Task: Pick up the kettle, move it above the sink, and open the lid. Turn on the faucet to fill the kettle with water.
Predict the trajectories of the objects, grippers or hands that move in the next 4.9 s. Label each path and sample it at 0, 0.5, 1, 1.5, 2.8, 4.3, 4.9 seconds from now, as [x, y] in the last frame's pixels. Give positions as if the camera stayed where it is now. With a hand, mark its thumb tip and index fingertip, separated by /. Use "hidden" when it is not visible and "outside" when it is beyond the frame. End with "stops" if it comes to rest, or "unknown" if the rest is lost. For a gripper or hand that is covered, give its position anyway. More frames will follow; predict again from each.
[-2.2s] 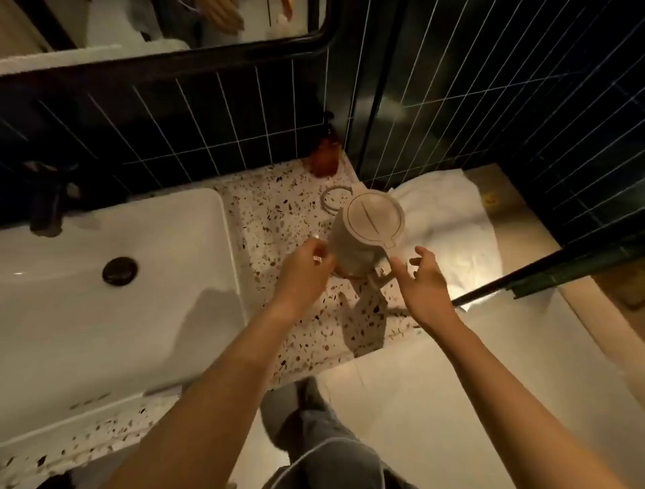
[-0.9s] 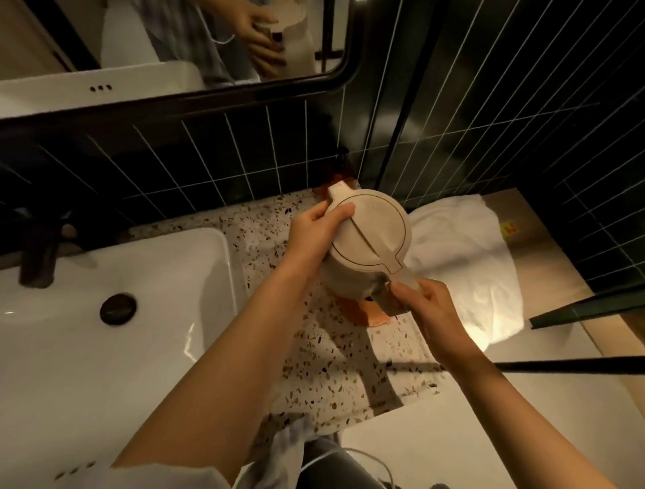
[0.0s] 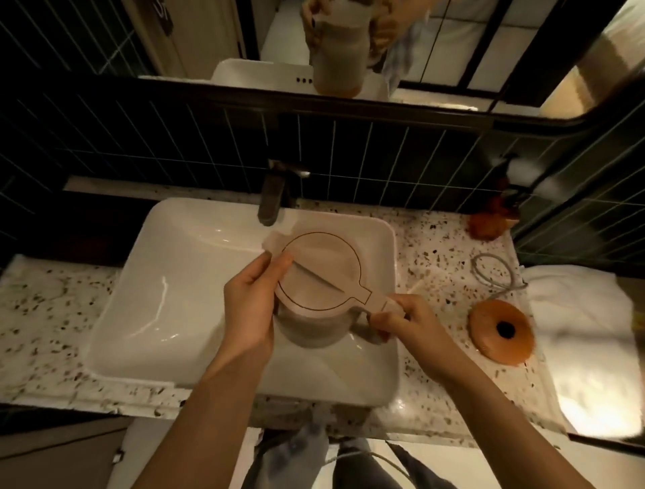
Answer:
beige electric kettle: [319, 287] [253, 289] [255, 278] [258, 274] [269, 268] [272, 247] [277, 249]
metal faucet lever: [289, 169] [289, 169] [289, 169] [289, 169] [289, 169] [289, 169] [309, 175]
left hand: [288, 258]/[290, 246] [232, 259]/[234, 254] [235, 247]/[243, 248] [232, 240]/[229, 229] [252, 237]/[257, 239] [244, 212]/[237, 198] [309, 184]/[312, 158]
right hand: [370, 317]/[377, 335] [289, 310]/[293, 329] [291, 293]/[295, 317] [295, 286]/[304, 310] [313, 265]/[308, 289] [313, 247]/[299, 259] [314, 245]/[303, 259]

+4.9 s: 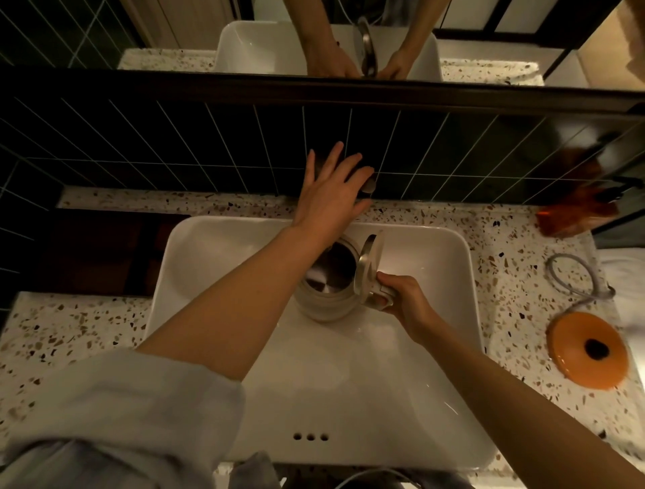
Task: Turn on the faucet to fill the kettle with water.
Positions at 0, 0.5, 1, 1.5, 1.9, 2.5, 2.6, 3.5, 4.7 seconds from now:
metal faucet lever: [365, 184] [366, 178] [359, 175] [347, 173] stops
left hand: [369, 198]/[370, 163] [370, 180]/[365, 155] [357, 191]/[353, 154] [291, 254]/[286, 247] [295, 250]/[302, 253] [292, 242]/[300, 251] stops

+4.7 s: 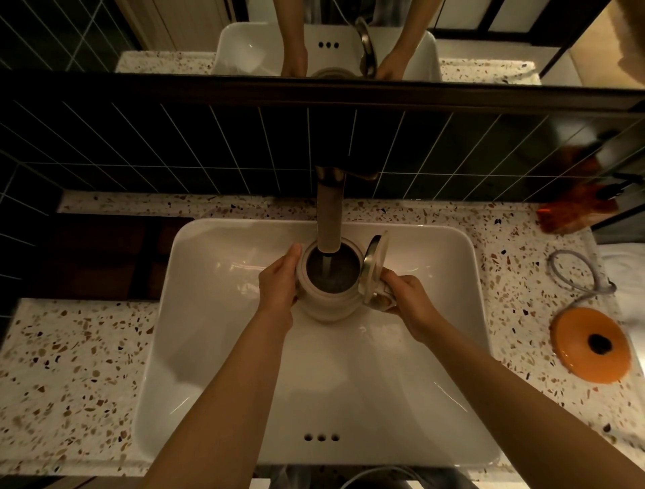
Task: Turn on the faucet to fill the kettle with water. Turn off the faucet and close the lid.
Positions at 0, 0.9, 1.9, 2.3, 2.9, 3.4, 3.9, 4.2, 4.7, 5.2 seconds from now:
beige electric kettle: [333, 279] [332, 280] [331, 279] [331, 279] [331, 279] [332, 279] [333, 282] [332, 279] [330, 280] [334, 305]
left hand: [302, 243]/[310, 253] [301, 243]/[308, 253] [301, 243]/[310, 252] [301, 243]/[309, 253] [301, 243]/[308, 252] [301, 202]/[287, 165] [368, 204]/[381, 193] [296, 207]/[299, 190] [295, 252]/[309, 259] [300, 283]/[307, 280]
right hand: [378, 267]/[368, 292] [378, 267]/[365, 290] [378, 267]/[369, 292] [378, 267]/[364, 289] [378, 267]/[367, 291] [374, 265]/[372, 293] [374, 264]/[376, 294] [375, 265]/[374, 293] [374, 268]/[369, 296] [382, 293]/[380, 329]

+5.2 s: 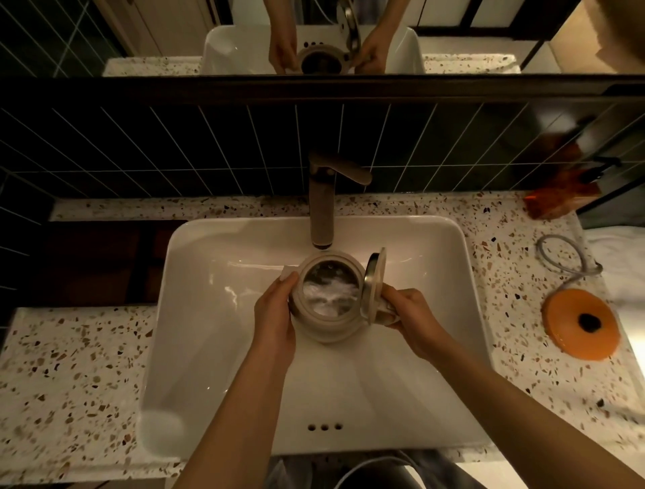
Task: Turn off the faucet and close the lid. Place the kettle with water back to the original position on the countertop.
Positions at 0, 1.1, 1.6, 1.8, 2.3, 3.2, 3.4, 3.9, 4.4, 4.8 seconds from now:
beige electric kettle: [331, 296] [526, 387] [553, 392] [558, 392] [572, 386] [572, 394] [558, 389] [554, 389] [589, 389] outside
left hand: [296, 276]/[303, 274] [490, 352]/[496, 337] [518, 353]/[522, 341] [530, 350]/[547, 347] outside [567, 365]/[574, 325] [558, 367]/[551, 304] [554, 370]/[547, 345] [600, 384]/[551, 325] outside
right hand: [376, 281]/[377, 318] [616, 411]/[579, 420] [634, 421]/[618, 428] outside/[615, 417] outside/[616, 412] outside/[613, 404] outside/[596, 402] outside/[590, 414] outside outside

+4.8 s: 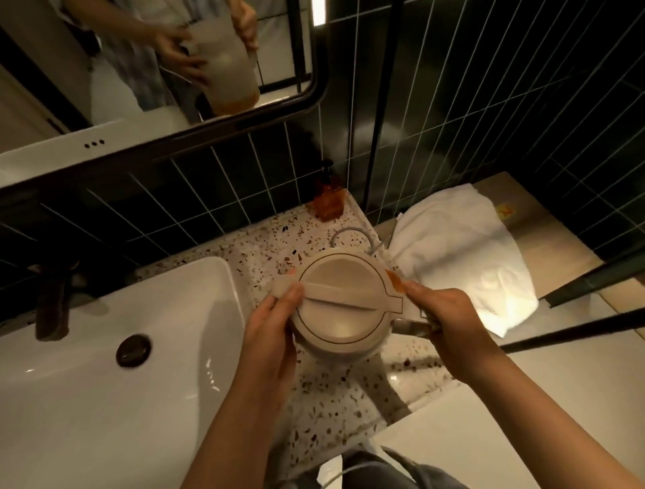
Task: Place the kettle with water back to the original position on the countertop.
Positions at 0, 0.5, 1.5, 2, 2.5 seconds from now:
beige electric kettle: [343, 307] [380, 275] [384, 279] [384, 281] [386, 285]
left hand: [301, 288]/[307, 277] [339, 244]/[361, 249] [352, 256]/[362, 256] [356, 262]/[359, 260] [349, 278]/[336, 260]
right hand: [403, 280]/[384, 294] [433, 258]/[416, 271] [421, 259]/[415, 282] [427, 261]/[416, 271] [449, 277]/[451, 256]

